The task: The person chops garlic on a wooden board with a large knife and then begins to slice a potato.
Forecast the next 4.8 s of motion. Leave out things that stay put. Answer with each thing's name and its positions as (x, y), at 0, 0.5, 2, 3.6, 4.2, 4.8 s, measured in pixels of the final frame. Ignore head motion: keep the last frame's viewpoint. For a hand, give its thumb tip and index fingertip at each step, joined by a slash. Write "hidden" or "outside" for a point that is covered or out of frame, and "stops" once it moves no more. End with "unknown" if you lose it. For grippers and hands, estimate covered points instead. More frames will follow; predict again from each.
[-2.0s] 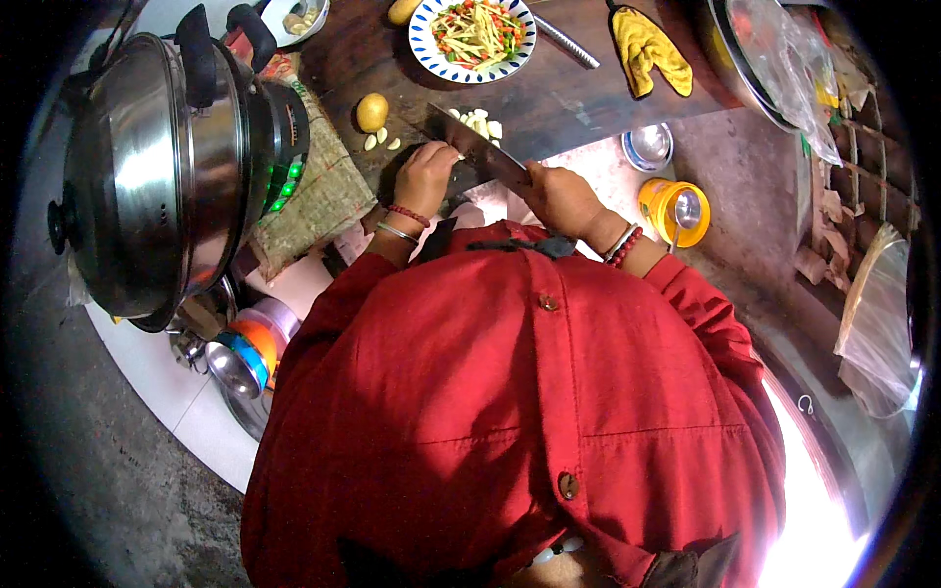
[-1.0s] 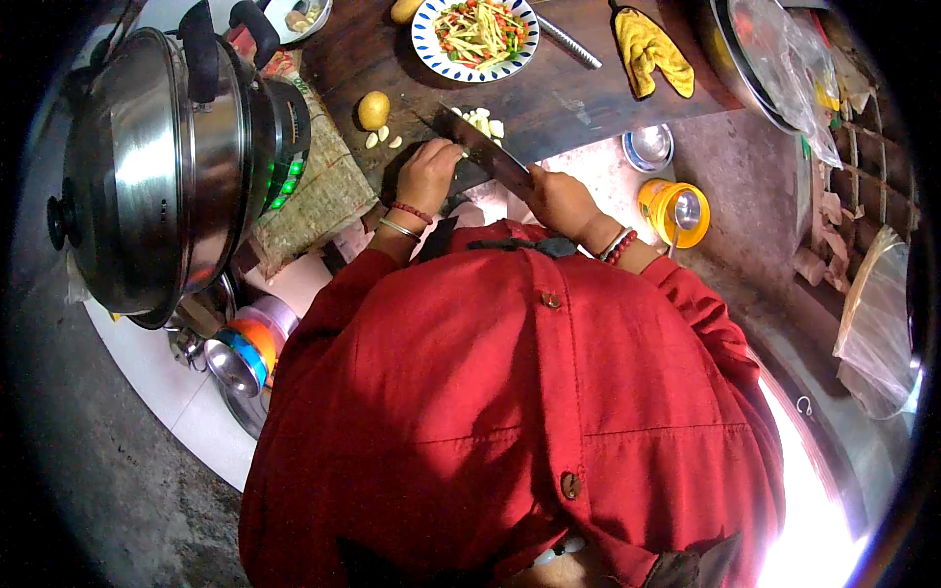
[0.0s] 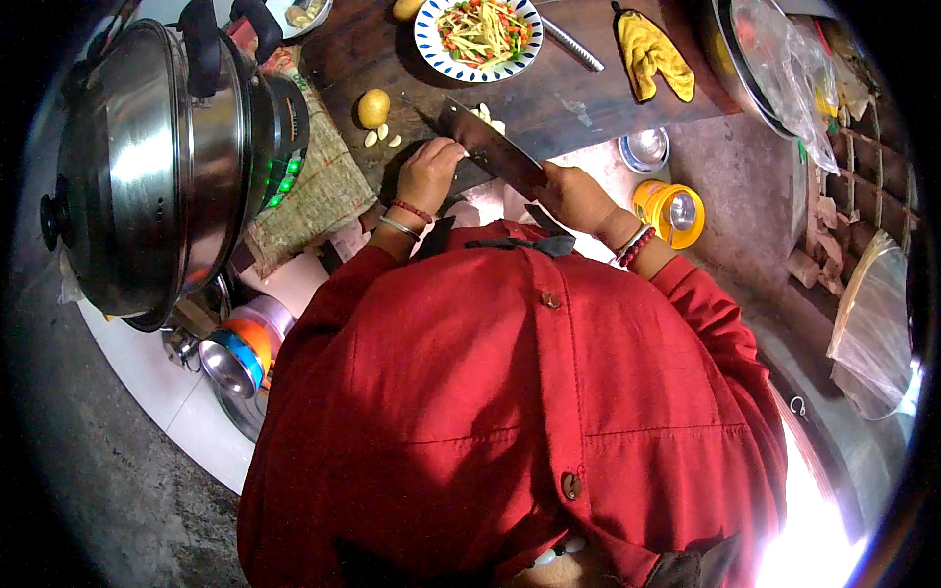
peeled garlic clove: (396, 141) (396, 141) (468, 162) hidden hidden hidden
right hand: (537, 193)/(540, 183) (530, 191)/(531, 182) (531, 191)/(533, 181) (537, 196)/(536, 186) (517, 192)/(523, 182) (529, 190)/(533, 180)

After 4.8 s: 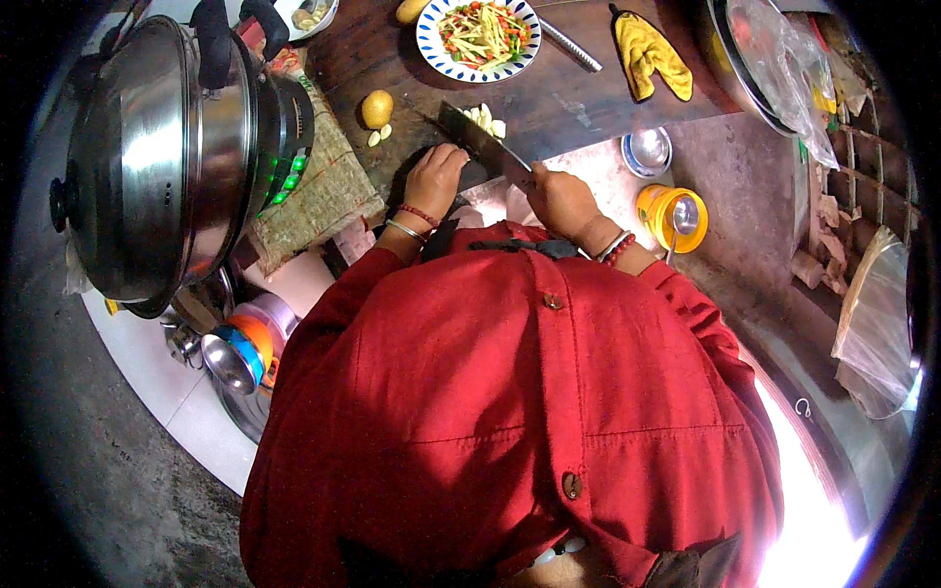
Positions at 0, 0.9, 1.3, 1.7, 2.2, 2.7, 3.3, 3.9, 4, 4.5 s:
small round potato: (376, 109) (380, 113) (398, 99) stops
peeled garlic clove: (385, 131) (440, 150) (469, 161) hidden hidden hidden hidden hidden hidden hidden
left hand: (461, 163)/(463, 157) (393, 141)/(391, 135) (460, 171)/(468, 163) stops

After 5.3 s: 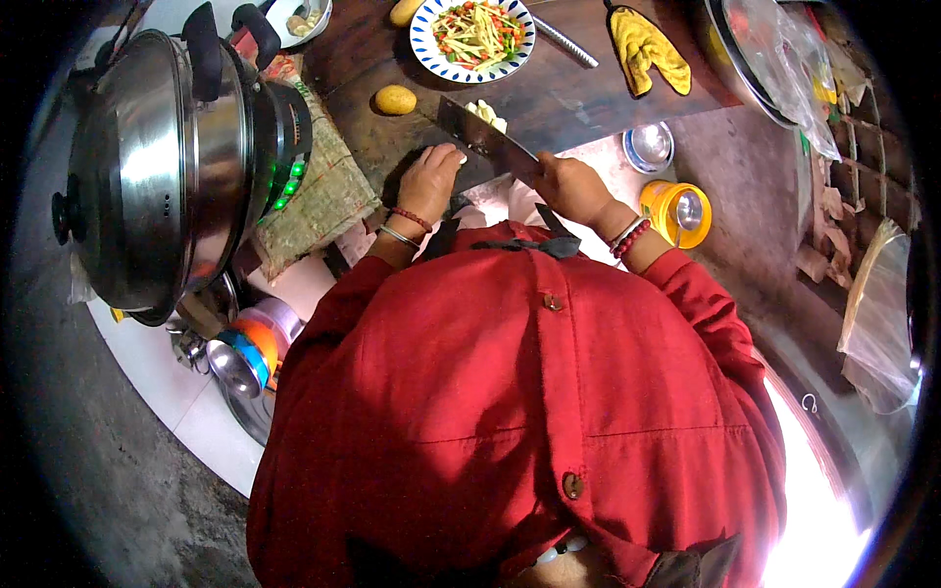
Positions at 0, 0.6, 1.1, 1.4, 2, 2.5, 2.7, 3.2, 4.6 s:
large steel cleaver: (491, 143) (479, 152) (478, 155) (477, 150) (474, 152) (479, 154) (477, 155) (474, 155) (485, 142)
left hand: (453, 166)/(459, 156) (458, 168)/(462, 160) (456, 168)/(461, 160) (455, 168)/(461, 160) (455, 170)/(458, 161) (454, 167)/(457, 160) (456, 167)/(458, 160) (454, 167)/(458, 160) (411, 112)/(462, 108)
right hand: (532, 181)/(541, 173) (532, 192)/(530, 182) (531, 193)/(529, 181) (526, 191)/(526, 179) (521, 190)/(525, 179) (523, 192)/(528, 184) (518, 193)/(526, 183) (516, 195)/(520, 181) (519, 193)/(516, 187)

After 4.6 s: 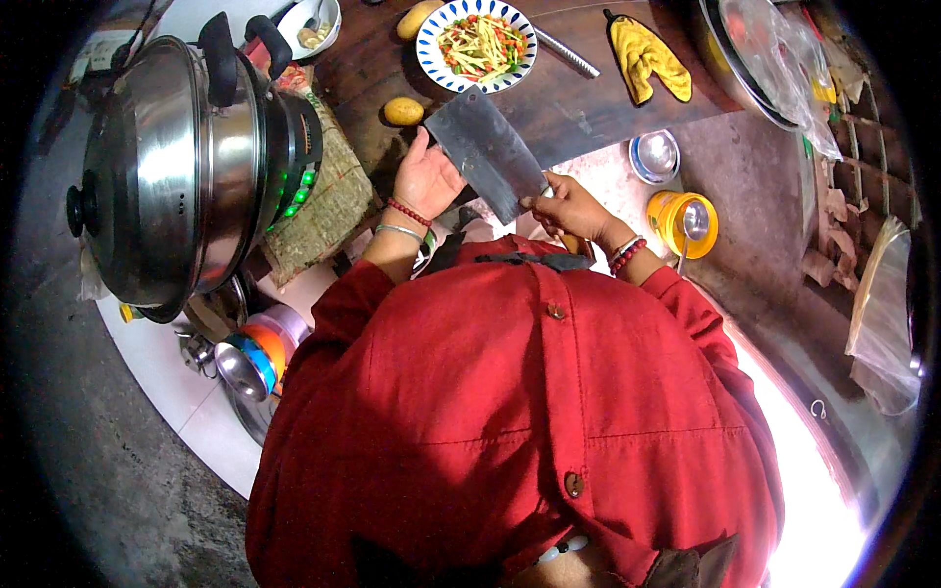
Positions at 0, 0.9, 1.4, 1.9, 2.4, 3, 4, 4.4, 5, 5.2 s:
large steel cleaver: (488, 153) (507, 108) (524, 113) (560, 157) (535, 161) (503, 173) (549, 157) (533, 153) (509, 174) (505, 173)
pile of sliced garlic: (482, 135) (482, 135) (482, 135) (482, 135) (494, 138) (472, 128) (461, 47) stops
left hand: (416, 124)/(465, 120) (413, 58)/(477, 62) (398, 40)/(464, 38) (443, 70)/(460, 61) (511, 160)/(482, 110) (475, 138)/(471, 117) (480, 112)/(480, 104) (463, 157)/(477, 142) (460, 173)/(453, 153) (457, 171)/(451, 153)
right hand: (523, 202)/(520, 196) (539, 165)/(539, 158) (557, 170)/(555, 165) (574, 204)/(575, 203) (547, 209)/(547, 206) (512, 219)/(514, 211) (573, 213)/(569, 203) (554, 205)/(555, 197) (536, 223)/(534, 214) (533, 222)/(530, 214)

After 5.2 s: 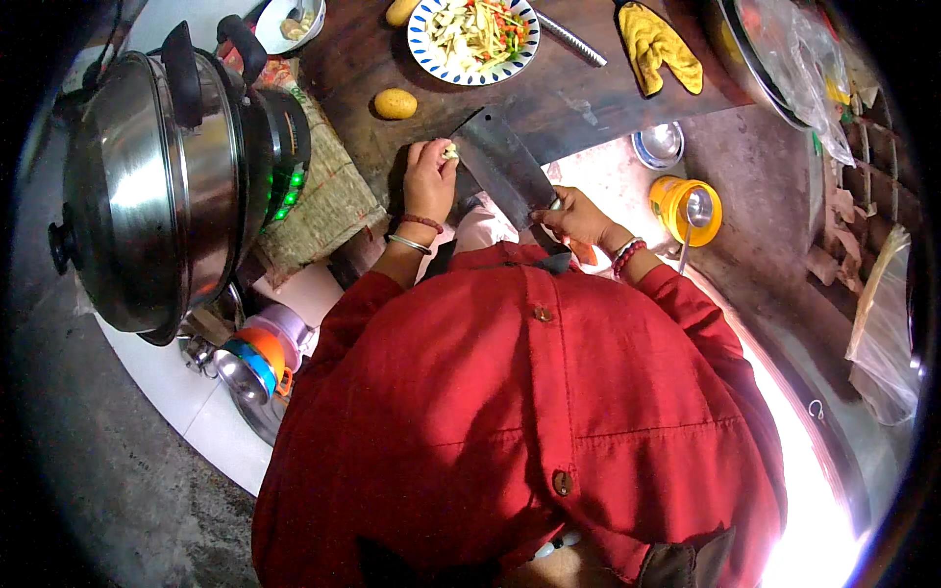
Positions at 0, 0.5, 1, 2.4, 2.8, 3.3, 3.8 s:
large steel cleaver: (506, 165) (506, 171) (522, 130) (639, 61) (655, 40) (663, 43) (662, 60)
blue-and-white dish of sliced vegetables: (473, 37) (473, 37) (473, 37) (471, 61) (525, 33) (561, 13) (570, 9)
left hand: (455, 162)/(449, 144) (451, 160)/(445, 144) (483, 112)/(475, 93) (444, 108)/(451, 109) (484, 77)/(489, 78) (519, 52)/(521, 60) (422, 35)/(395, 14)
right hand: (534, 217)/(531, 207) (534, 217)/(529, 206) (548, 191)/(545, 180) (649, 109)/(650, 108) (666, 83)/(664, 80) (676, 87)/(673, 84) (681, 112)/(680, 110)

